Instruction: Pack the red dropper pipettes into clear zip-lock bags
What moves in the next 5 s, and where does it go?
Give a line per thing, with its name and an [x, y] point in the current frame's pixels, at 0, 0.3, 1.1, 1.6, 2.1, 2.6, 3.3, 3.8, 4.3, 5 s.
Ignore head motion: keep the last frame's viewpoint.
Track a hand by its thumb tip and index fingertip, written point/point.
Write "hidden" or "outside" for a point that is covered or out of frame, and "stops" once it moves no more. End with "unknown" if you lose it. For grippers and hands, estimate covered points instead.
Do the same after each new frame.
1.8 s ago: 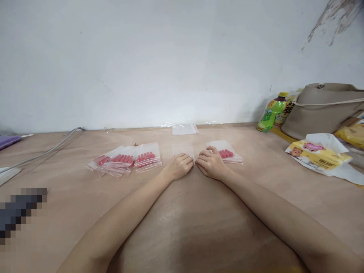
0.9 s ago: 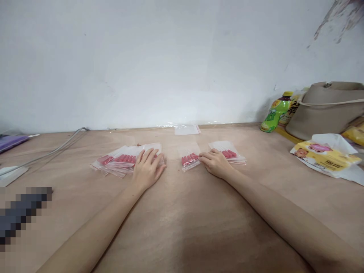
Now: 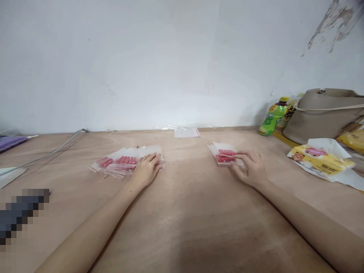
clear zip bag of red pipettes: [226, 151] [227, 151] [227, 151] [227, 151] [227, 151] [227, 151] [230, 149] [245, 153] stops
clear zip bag of red pipettes: [151, 155] [157, 156] [182, 157] [183, 157] [184, 158] [185, 159] [204, 153] [214, 155] stops
clear zip bag of red pipettes: hidden [149, 161] [157, 161] [157, 161] [157, 161] [157, 161] [159, 160] [180, 159] stops
stack of bagged red pipettes: [228, 159] [228, 159] [228, 159] [228, 159] [228, 159] [228, 159] [236, 159] [250, 163] stops
left hand: [160, 163]/[162, 158] [169, 161]/[172, 160] [188, 166]/[191, 165] [193, 165]/[190, 168] [181, 167]/[181, 169] [176, 167]/[174, 169] [167, 168]/[165, 160] [191, 173]/[185, 158] [182, 173]/[183, 161] [190, 165]/[190, 169]
right hand: [233, 163]/[232, 158] [202, 168]/[200, 168] [196, 164]/[197, 167] [196, 165]/[197, 167] [199, 165]/[199, 167] [201, 164]/[199, 166] [221, 160]/[215, 159] [213, 169]/[217, 163] [192, 166]/[192, 168] [193, 164]/[194, 166]

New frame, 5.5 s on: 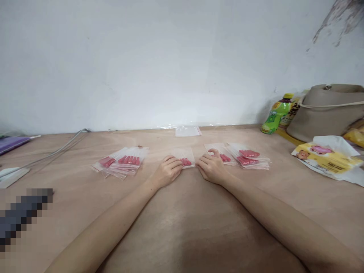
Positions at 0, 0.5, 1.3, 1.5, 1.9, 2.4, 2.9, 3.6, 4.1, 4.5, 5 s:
clear zip bag of red pipettes: [183, 158] [183, 157] [202, 150] [219, 149] [219, 152] stops
clear zip bag of red pipettes: [130, 158] [130, 158] [130, 158] [130, 158] [133, 158] [180, 159] [185, 158] stops
left hand: [182, 168]/[184, 169] [175, 166]/[175, 170] [167, 167]/[168, 165] [153, 168]/[150, 159] [147, 164]/[148, 160] [185, 170]/[187, 157] [183, 169]/[184, 161] [194, 165]/[195, 167] [194, 165]/[194, 167] [193, 165]/[193, 168] [179, 169]/[179, 170]
right hand: [199, 164]/[198, 166] [201, 163]/[201, 166] [217, 151]/[212, 152] [235, 155]/[231, 155] [219, 163]/[215, 162] [195, 166]/[193, 163] [197, 165]/[196, 167] [198, 163]/[199, 166] [198, 164]/[198, 166] [198, 164]/[199, 168] [201, 164]/[200, 167]

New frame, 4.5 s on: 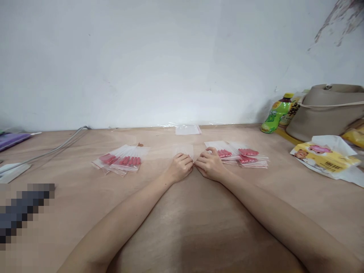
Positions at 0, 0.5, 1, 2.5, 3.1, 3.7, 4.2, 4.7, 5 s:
clear zip bag of red pipettes: [183, 154] [184, 156] [183, 156] [217, 145] [226, 151] stops
clear zip bag of red pipettes: [131, 159] [131, 159] [131, 159] [132, 158] [148, 159] [184, 157] [183, 157] stops
left hand: [193, 163]/[192, 166] [179, 166]/[179, 168] [173, 165]/[171, 169] [148, 165]/[140, 159] [170, 169]/[165, 160] [181, 171]/[180, 159] [180, 167]/[181, 161] [182, 169]/[184, 162] [189, 166]/[192, 165]
right hand: [197, 162]/[199, 166] [200, 162]/[199, 165] [196, 163]/[196, 165] [231, 149]/[225, 144] [205, 161]/[203, 164] [196, 169]/[190, 164] [197, 164]/[193, 163] [198, 161]/[198, 165] [197, 162]/[197, 166]

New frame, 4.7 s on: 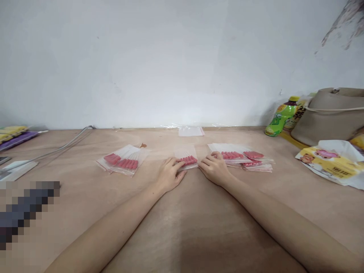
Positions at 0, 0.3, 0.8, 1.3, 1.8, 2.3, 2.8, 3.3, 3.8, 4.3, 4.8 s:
clear zip bag of red pipettes: [187, 158] [185, 157] [186, 157] [186, 159] [190, 156] [239, 154] stops
clear zip bag of red pipettes: [130, 162] [130, 162] [130, 162] [130, 162] [130, 162] [131, 160] [172, 158] [184, 157] stops
left hand: [186, 171]/[187, 164] [192, 167]/[196, 167] [193, 166]/[192, 170] [176, 168]/[175, 172] [167, 168]/[167, 162] [141, 168]/[136, 163] [179, 169]/[177, 160] [181, 169]/[187, 162] [177, 167]/[186, 161] [186, 172]/[192, 168] [193, 167]/[194, 170]
right hand: [202, 163]/[201, 167] [200, 164]/[200, 167] [201, 165]/[201, 168] [202, 165]/[200, 168] [203, 161]/[195, 161] [255, 161]/[249, 156] [195, 172]/[191, 168] [198, 170]/[190, 164] [197, 167]/[195, 169] stops

